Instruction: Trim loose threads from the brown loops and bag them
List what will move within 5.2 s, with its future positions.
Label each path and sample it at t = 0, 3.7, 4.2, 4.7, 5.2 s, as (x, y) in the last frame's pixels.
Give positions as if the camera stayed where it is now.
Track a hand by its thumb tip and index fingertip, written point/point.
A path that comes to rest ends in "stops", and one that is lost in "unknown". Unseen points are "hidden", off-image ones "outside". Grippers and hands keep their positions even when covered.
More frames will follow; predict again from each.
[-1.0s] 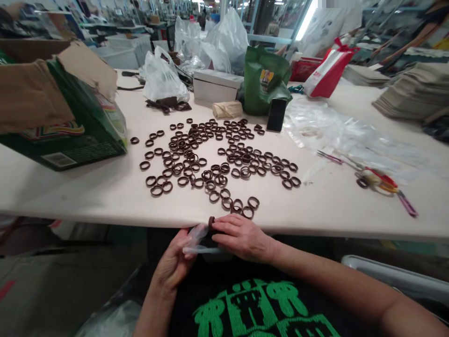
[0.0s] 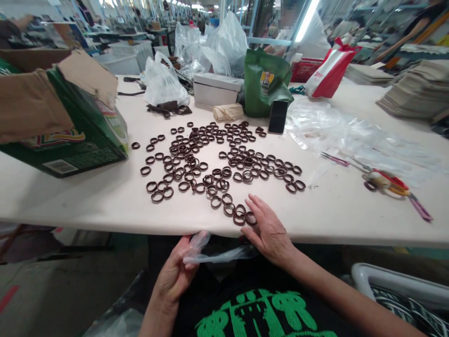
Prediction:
clear plastic bag: (217, 251) hidden hidden (201, 240) (216, 252)
pile of brown loops: (219, 163) (219, 163) (219, 163) (215, 159) (232, 159)

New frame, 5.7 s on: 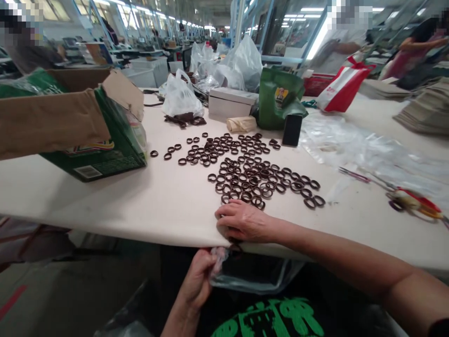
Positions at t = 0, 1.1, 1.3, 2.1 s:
clear plastic bag: (246, 271) (245, 272) (244, 272) (225, 272)
right hand: (224, 231)/(223, 231) (245, 221)/(242, 203) (247, 236)/(240, 221) (252, 291)/(241, 286)

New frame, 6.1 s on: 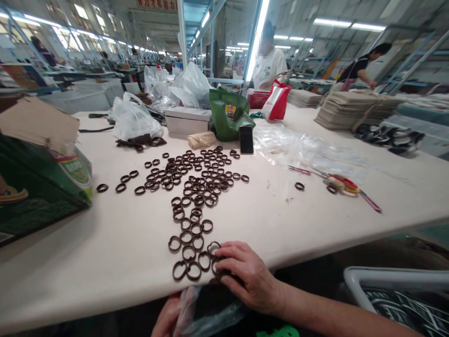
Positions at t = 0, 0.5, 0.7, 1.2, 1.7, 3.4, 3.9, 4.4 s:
clear plastic bag: hidden (200, 315) (200, 315) (217, 310) (196, 319) hidden hidden hidden
pile of brown loops: (196, 185) (196, 185) (196, 185) (196, 185) (196, 185) (202, 177) stops
brown loop: (102, 188) (102, 188) (102, 188) (102, 188) (102, 188) (102, 188) (102, 186) (142, 211)
right hand: (225, 278)/(217, 270) (232, 326)/(222, 322) (229, 316)/(218, 312) (165, 289)/(164, 263) (210, 314)/(197, 300) (147, 181)/(151, 181) (96, 193)/(93, 183) (147, 212)/(144, 206)

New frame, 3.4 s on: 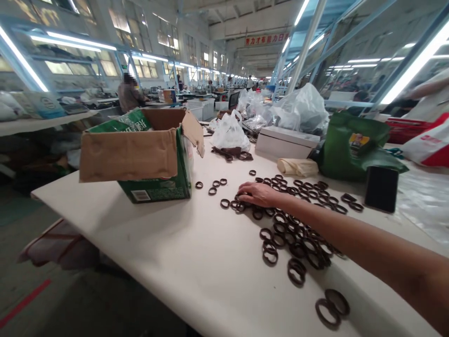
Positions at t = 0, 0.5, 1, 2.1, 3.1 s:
brown loop: (199, 185) (200, 185) (230, 227) outside hidden
right hand: (238, 196)/(238, 196) (196, 189)/(195, 180) (237, 233)/(232, 223) outside outside

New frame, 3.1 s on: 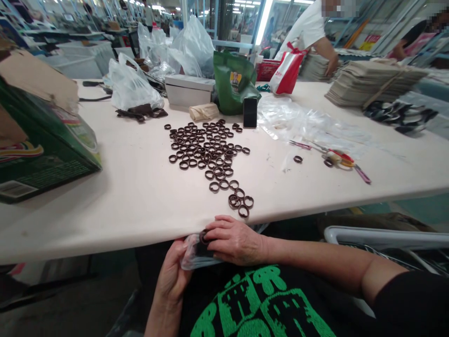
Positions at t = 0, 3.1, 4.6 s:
clear plastic bag: (200, 255) (218, 244) (201, 251)
pile of brown loops: (207, 150) (207, 165) (198, 167)
right hand: (214, 255)/(209, 250) (236, 155)/(231, 156) (229, 265)/(217, 256)

